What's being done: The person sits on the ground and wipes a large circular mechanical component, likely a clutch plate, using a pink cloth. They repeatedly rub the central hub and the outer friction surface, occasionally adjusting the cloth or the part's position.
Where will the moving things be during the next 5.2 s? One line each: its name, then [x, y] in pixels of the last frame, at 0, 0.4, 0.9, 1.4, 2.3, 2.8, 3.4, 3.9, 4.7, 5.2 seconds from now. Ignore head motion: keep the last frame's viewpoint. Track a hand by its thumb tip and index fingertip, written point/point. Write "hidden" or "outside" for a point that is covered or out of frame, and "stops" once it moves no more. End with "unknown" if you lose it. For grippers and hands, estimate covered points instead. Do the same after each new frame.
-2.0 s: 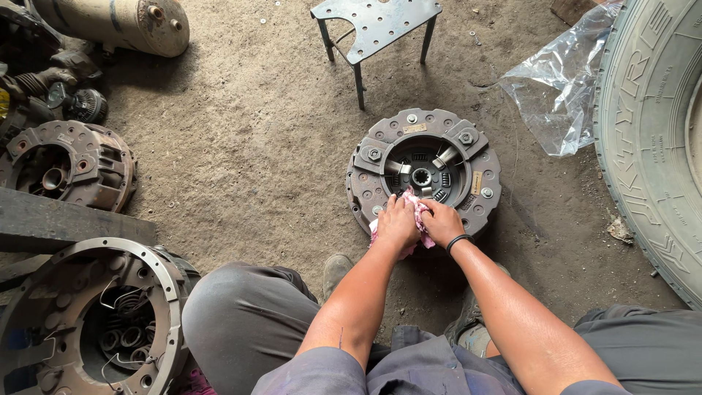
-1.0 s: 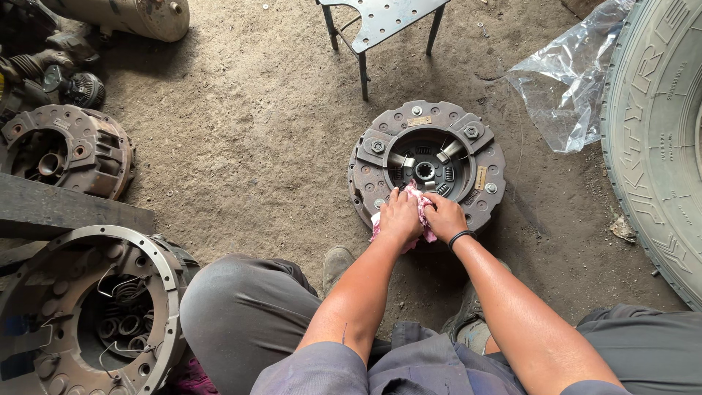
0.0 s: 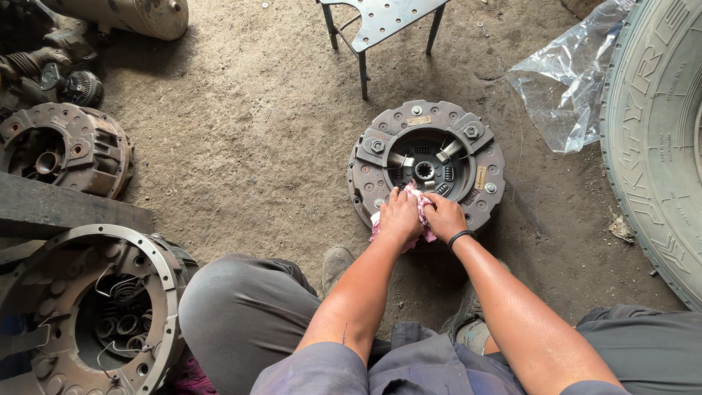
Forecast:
pink and white cloth: [409, 214] [410, 214] [410, 214] [410, 213] [386, 189] hidden hidden hidden [435, 211] [437, 205]
left hand: [416, 220]/[411, 199] [417, 222]/[411, 201] [417, 222]/[412, 200] [417, 220]/[411, 198] [398, 201]/[392, 190] [368, 179]/[353, 170] [554, 65]/[573, 52] unknown
right hand: [427, 205]/[423, 195] [427, 205]/[424, 194] [427, 205]/[424, 193] [427, 203]/[424, 192] [399, 190]/[399, 181] [362, 190]/[343, 188] outside unknown

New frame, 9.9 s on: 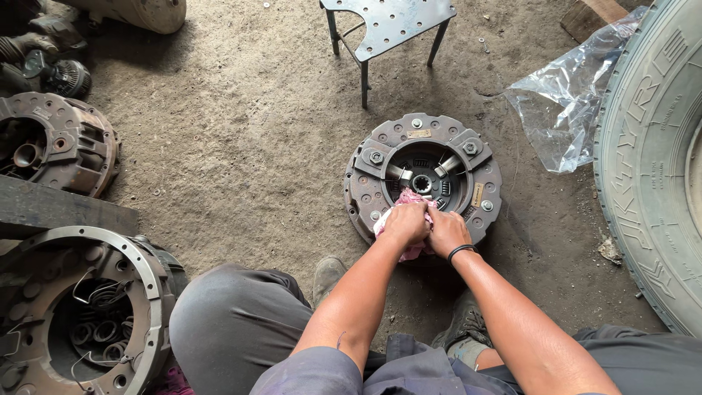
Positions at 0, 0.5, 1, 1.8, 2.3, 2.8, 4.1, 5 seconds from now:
left hand: [422, 218]/[423, 210] [423, 218]/[424, 210] [421, 218]/[421, 212] [416, 221]/[421, 203] [417, 221]/[415, 209] [420, 227]/[408, 219] [423, 235]/[419, 211] [418, 232]/[424, 215]
right hand: [430, 222]/[427, 212] [430, 221]/[429, 213] [429, 223]/[426, 213] [424, 224]/[423, 211] [422, 224]/[421, 210] [424, 225]/[421, 209] [427, 204]/[430, 200] [431, 210]/[430, 209]

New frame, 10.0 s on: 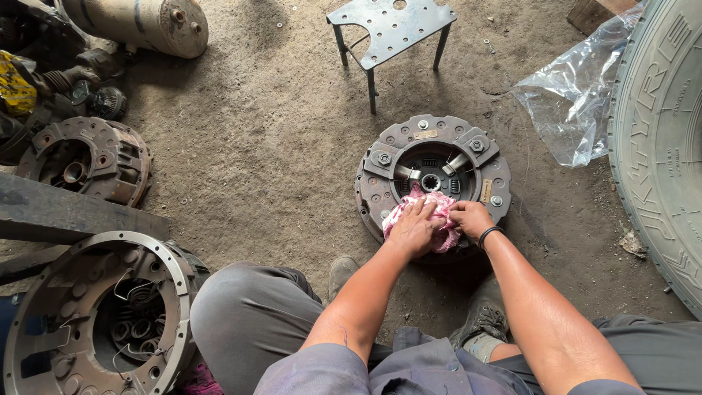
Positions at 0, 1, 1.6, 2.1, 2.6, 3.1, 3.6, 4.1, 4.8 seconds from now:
left hand: [432, 236]/[445, 221] [430, 235]/[446, 221] [433, 237]/[446, 218] [431, 236]/[445, 221] [434, 233]/[447, 220] [432, 230]/[448, 220] [435, 232]/[449, 219] [435, 220]/[434, 214] [434, 210]/[425, 191]

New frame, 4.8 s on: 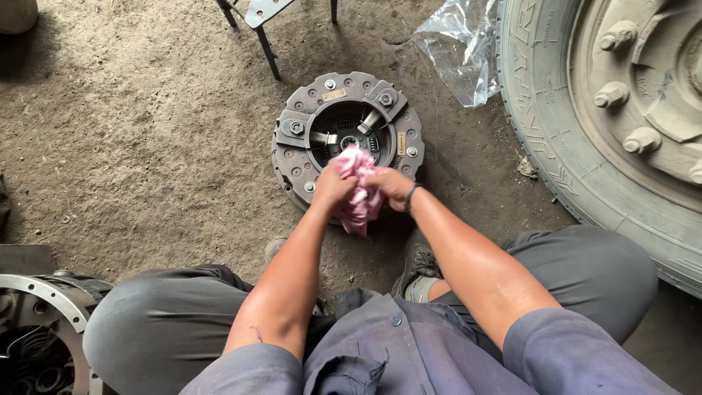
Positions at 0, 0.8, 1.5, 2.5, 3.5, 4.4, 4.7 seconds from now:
pink and white cloth: [355, 189] [345, 170] [337, 186] [338, 204] [335, 203] [339, 194] [362, 180]
left hand: [354, 177]/[342, 160] [342, 168]/[334, 162] [328, 200]/[326, 181] [369, 197]/[341, 167] [375, 189]/[357, 186] [357, 162]/[351, 173] [353, 132]/[360, 154]
right hand: [363, 179]/[357, 177] [389, 162]/[390, 169] [382, 186]/[385, 184] [382, 184]/[387, 186] [382, 193]/[391, 193] [376, 181]/[387, 181] [366, 138]/[358, 141]

